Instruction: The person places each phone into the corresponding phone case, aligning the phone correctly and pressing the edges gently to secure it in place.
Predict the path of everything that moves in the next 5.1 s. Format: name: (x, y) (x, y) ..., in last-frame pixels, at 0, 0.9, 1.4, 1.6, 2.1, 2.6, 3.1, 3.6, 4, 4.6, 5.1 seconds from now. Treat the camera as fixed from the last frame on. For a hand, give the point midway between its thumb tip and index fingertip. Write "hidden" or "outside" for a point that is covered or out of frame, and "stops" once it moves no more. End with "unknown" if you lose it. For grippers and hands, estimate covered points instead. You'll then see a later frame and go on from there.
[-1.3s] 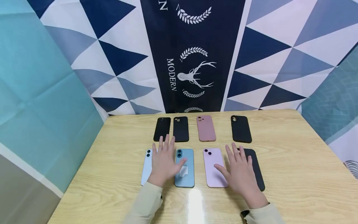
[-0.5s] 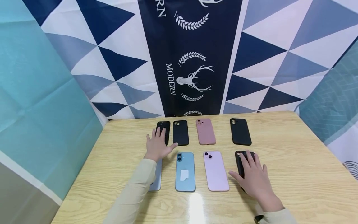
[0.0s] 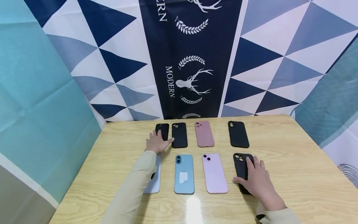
black phone: (162, 133) (162, 133) (162, 133) (161, 134) (160, 136) (161, 135) (160, 136) (157, 136) (154, 139) (154, 146) (154, 150)
black phone case: (244, 172) (244, 172) (244, 172) (245, 171) (248, 174) (249, 173) (245, 173) (244, 166) (244, 158) (246, 153) (242, 150)
left hand: (172, 134) (169, 142) (168, 139) (168, 139) (167, 139) (163, 134) (161, 137) (157, 138) (155, 140) (153, 147) (154, 151)
right hand: (246, 168) (251, 180) (251, 179) (251, 179) (256, 176) (261, 171) (259, 172) (259, 166) (258, 158) (259, 152) (255, 149)

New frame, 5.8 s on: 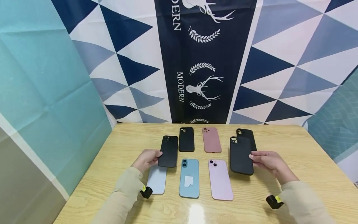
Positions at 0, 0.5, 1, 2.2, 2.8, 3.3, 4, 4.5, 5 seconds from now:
black phone: (168, 151) (174, 152) (181, 153) (192, 158) (193, 159) (193, 158) hidden hidden hidden
black phone case: (241, 156) (233, 158) (226, 159) (212, 160) (207, 161) (204, 159) (204, 158) (202, 157) (201, 156)
left hand: (167, 152) (174, 153) (180, 155) (192, 159) (198, 160) (200, 160) (205, 160) (202, 160) (202, 159)
right hand: (256, 156) (248, 159) (240, 160) (226, 161) (221, 161) (218, 160) (218, 158) (214, 162) (211, 168)

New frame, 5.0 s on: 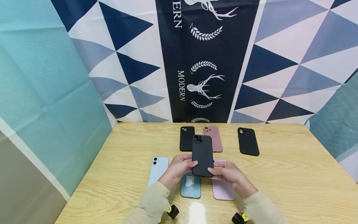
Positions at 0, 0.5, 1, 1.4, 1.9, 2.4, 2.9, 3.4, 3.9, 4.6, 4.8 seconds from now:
black phone case: (202, 156) (203, 154) (202, 153) (205, 158) (206, 164) (203, 166) (202, 166) (202, 168) (202, 169) (200, 171) (202, 173)
left hand: (203, 159) (205, 164) (204, 163) (206, 167) (205, 173) (204, 162) (202, 163) (203, 163) (203, 161) stops
right hand: (212, 168) (214, 165) (213, 163) (217, 157) (219, 163) (215, 164) (212, 162) (212, 157) (213, 158) (212, 156) (214, 151)

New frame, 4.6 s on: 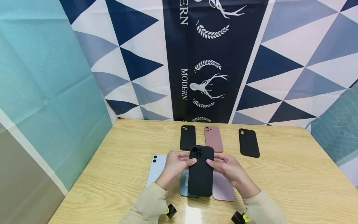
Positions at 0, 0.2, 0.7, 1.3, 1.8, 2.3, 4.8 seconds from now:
black phone case: (201, 170) (203, 173) (206, 175) (205, 177) (200, 171) (198, 166) (265, 188)
left hand: (202, 158) (204, 159) (207, 162) (204, 151) (195, 147) (192, 143) (170, 181)
right hand: (213, 156) (216, 151) (220, 154) (217, 155) (214, 167) (208, 176) (278, 194)

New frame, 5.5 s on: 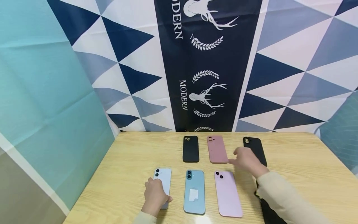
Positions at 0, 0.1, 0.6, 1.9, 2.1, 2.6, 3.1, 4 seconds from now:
pale blue-white phone: (162, 185) (162, 185) (162, 189) (162, 189) (162, 189) (162, 184) (166, 173) (171, 165)
left hand: (173, 194) (172, 194) (171, 194) (165, 187) (162, 185) (161, 180) (163, 171) (171, 163)
right hand: (239, 160) (234, 158) (222, 158) (233, 158) (234, 158) (233, 157) (231, 155) (225, 160)

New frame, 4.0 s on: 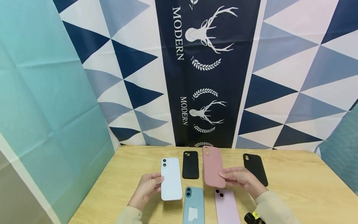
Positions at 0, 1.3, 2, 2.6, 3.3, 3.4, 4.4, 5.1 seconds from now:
pale blue-white phone: (171, 179) (180, 172) (182, 172) (184, 175) (184, 173) (183, 173) hidden hidden
pink phone case: (214, 167) (204, 171) (200, 173) (197, 174) (195, 174) (195, 174) (190, 166) (195, 158)
left hand: (170, 177) (178, 170) (184, 170) (189, 172) (190, 170) (191, 169) (188, 165) (197, 172)
right hand: (224, 175) (215, 178) (212, 180) (208, 180) (207, 179) (208, 180) (207, 182) (210, 176)

